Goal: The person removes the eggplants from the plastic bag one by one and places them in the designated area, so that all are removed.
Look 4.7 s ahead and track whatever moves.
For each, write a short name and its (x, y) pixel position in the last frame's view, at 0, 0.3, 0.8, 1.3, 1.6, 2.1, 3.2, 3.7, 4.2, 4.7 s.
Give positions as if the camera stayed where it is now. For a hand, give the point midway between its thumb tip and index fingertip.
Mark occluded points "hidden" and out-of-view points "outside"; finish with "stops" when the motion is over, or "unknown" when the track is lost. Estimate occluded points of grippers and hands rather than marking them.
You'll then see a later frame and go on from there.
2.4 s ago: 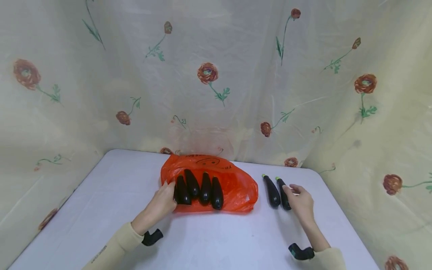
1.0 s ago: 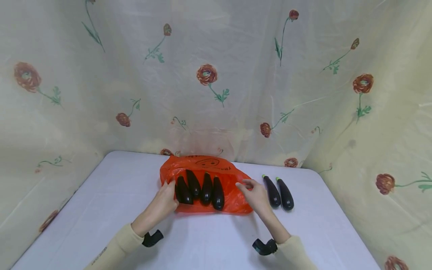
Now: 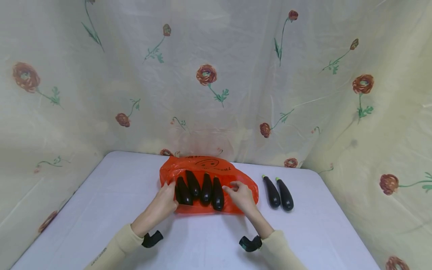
dark purple eggplant: (217, 195) (217, 195) (218, 195) (218, 195) (218, 195) (220, 194) (227, 194) (231, 197) (238, 199) (247, 199)
right hand: (231, 182) (228, 183) (227, 186) (225, 189) (224, 190) (226, 189) (233, 189) (237, 192) (244, 194) (253, 193)

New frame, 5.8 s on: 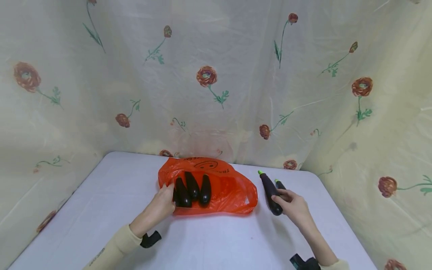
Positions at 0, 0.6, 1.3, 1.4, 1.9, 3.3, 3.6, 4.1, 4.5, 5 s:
dark purple eggplant: (271, 194) (283, 193) (293, 193) (294, 193) (298, 197) stops
right hand: (276, 190) (288, 189) (297, 189) (298, 190) (302, 193) (300, 196) (301, 196) (302, 196) (303, 196) (309, 191)

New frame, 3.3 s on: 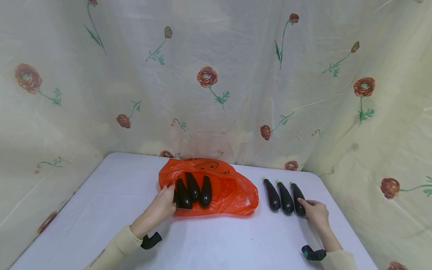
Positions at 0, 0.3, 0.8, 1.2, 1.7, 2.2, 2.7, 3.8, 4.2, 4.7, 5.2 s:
right hand: (302, 197) (302, 197) (303, 197) (305, 197) (310, 192) (305, 187) (291, 184) (253, 176) (238, 177) (225, 180) (218, 182)

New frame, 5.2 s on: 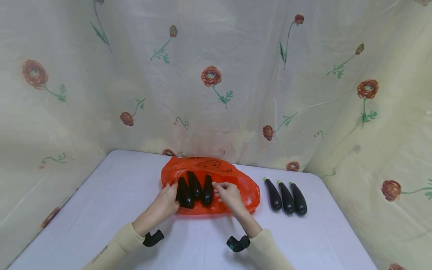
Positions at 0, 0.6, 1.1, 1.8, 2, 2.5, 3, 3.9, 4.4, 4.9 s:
dark purple eggplant: (208, 191) (208, 191) (208, 191) (208, 190) (208, 190) (208, 191) (212, 190) (219, 195) (225, 200) (231, 206)
right hand: (220, 181) (219, 180) (216, 185) (212, 193) (212, 193) (214, 193) (219, 192) (226, 197) (233, 202) (240, 207)

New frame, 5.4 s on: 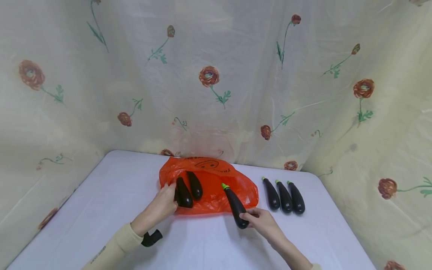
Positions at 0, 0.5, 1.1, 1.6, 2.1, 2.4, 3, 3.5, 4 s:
dark purple eggplant: (236, 207) (249, 201) (269, 193) (285, 192) (299, 192) (305, 191) (312, 198) (313, 201) (313, 203)
right hand: (245, 209) (257, 204) (275, 196) (290, 195) (302, 195) (308, 195) (315, 199) (316, 203) (316, 204)

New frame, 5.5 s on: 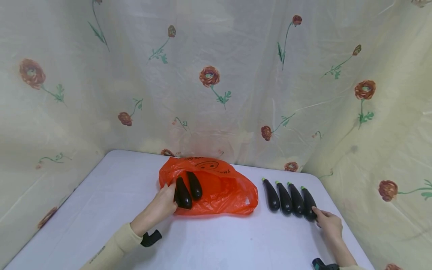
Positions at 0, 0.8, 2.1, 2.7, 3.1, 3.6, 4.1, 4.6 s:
right hand: (315, 205) (320, 202) (280, 186) (258, 184) (245, 184) (230, 183) (220, 182) (214, 182)

